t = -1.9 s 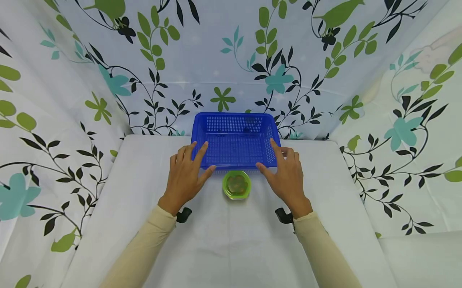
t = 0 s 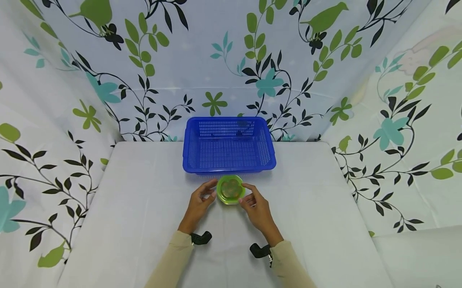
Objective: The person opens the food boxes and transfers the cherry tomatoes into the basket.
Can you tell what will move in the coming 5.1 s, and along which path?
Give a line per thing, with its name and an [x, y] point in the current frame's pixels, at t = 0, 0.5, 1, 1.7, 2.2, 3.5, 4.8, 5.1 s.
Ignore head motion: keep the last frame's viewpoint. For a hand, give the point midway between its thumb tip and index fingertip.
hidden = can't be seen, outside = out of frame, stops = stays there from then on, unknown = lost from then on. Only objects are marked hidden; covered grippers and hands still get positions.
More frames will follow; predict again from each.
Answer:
round green plastic lid: [231, 190] [230, 189] [232, 188] [250, 186] [261, 188] [258, 189] stops
right hand: [236, 192] [235, 193] [237, 193] [255, 193] [266, 194] [262, 191] [236, 191] [236, 192]

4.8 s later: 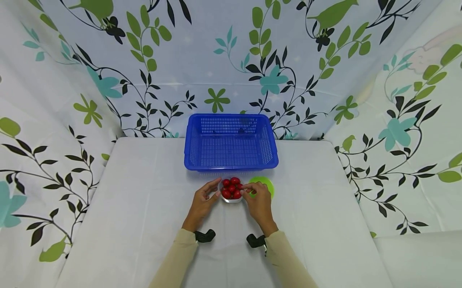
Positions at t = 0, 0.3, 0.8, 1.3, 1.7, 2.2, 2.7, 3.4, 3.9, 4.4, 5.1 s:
red cherry tomato: [235, 181] [235, 181] [235, 181] [235, 182] [234, 172] [234, 160] [229, 149] [225, 142] [224, 142] [226, 145] [227, 149]
right hand: [237, 189] [237, 190] [238, 187] [237, 179] [237, 168] [236, 156] [232, 145] [228, 139] [226, 138] [227, 141] [228, 146]

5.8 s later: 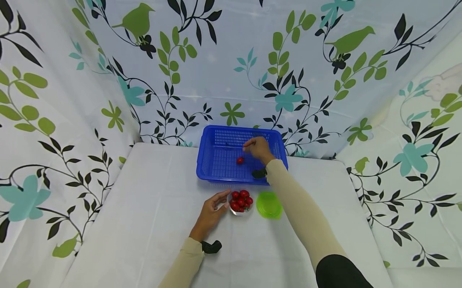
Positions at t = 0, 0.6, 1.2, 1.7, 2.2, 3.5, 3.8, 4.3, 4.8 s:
right hand: [240, 149] [237, 145] [241, 162] [243, 179] [240, 195] [238, 200] [238, 199] [238, 195] [235, 197]

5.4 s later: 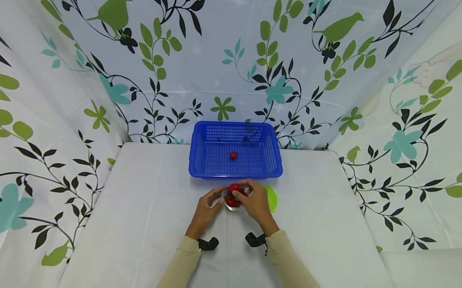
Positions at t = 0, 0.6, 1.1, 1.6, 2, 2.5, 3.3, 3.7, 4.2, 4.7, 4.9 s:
red cherry tomato: [235, 188] [239, 171] [243, 158] [245, 151] [245, 148] [244, 148] [245, 152] [244, 152] [242, 154] stops
right hand: [231, 188] [236, 171] [240, 157] [242, 150] [242, 149] [240, 148] [242, 151] [241, 152] [239, 154] stops

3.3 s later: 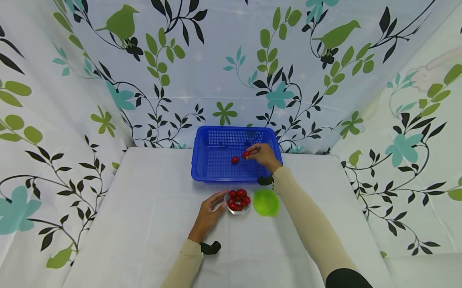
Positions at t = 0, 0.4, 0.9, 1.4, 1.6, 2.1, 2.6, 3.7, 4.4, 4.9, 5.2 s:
right hand: [243, 155] [242, 156] [241, 157] [240, 159] [240, 160] [239, 159] [240, 151] [232, 171] [234, 192] [233, 203] [233, 205]

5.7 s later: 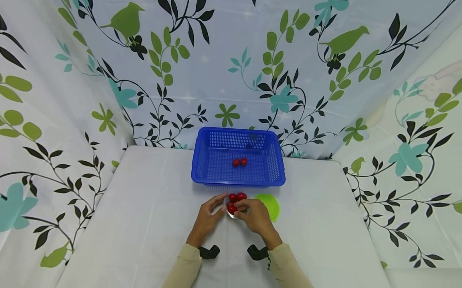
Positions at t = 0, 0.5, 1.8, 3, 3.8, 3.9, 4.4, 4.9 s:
red cherry tomato: [232, 210] [231, 206] [232, 198] [233, 175] [233, 161] [232, 161] [231, 159] [228, 158]
right hand: [230, 209] [227, 207] [229, 198] [230, 175] [230, 162] [229, 162] [228, 160] [225, 159]

